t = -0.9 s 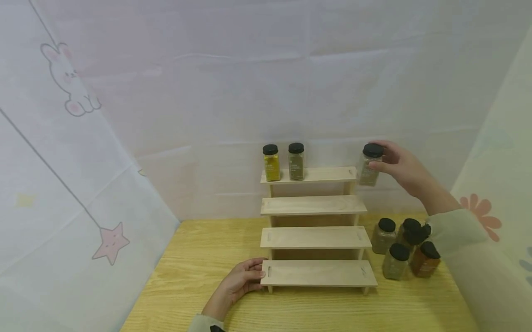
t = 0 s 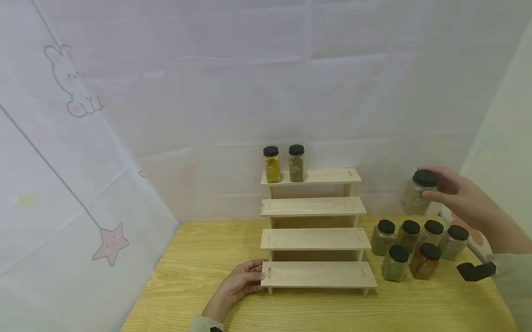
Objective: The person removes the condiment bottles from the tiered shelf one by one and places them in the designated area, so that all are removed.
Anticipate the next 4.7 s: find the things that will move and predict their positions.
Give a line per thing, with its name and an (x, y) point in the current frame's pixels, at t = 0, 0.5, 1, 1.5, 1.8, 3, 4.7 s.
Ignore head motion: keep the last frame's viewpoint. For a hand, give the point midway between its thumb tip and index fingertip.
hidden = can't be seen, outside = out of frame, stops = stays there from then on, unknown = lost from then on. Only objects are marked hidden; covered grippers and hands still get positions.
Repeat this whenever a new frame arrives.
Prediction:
black-lidded jar of grayish-beige spice: (419, 192) (444, 210) (461, 226) (463, 240) (460, 247) (452, 261) (456, 262)
right hand: (414, 182) (440, 198) (456, 213) (458, 226) (455, 234) (445, 247) (422, 203)

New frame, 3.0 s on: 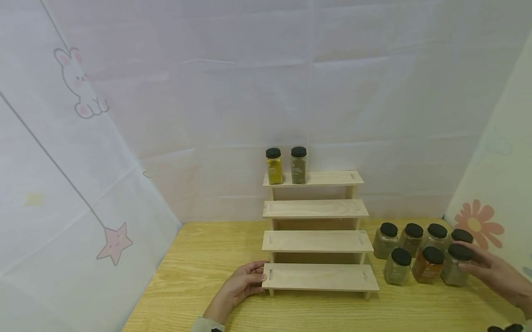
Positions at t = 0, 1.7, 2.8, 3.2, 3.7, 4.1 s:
right hand: (449, 251) (425, 205) (346, 164) (324, 158) (310, 155) (301, 152)

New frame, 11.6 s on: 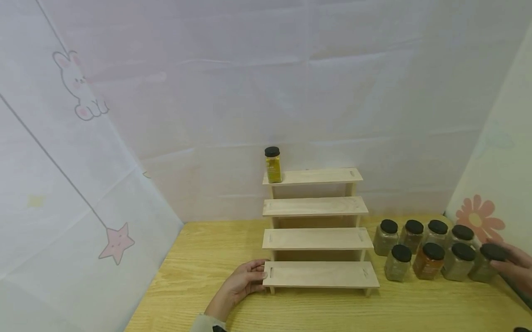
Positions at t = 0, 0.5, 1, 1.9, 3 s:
right hand: (482, 248) (465, 213) (415, 182) (337, 159) (288, 154)

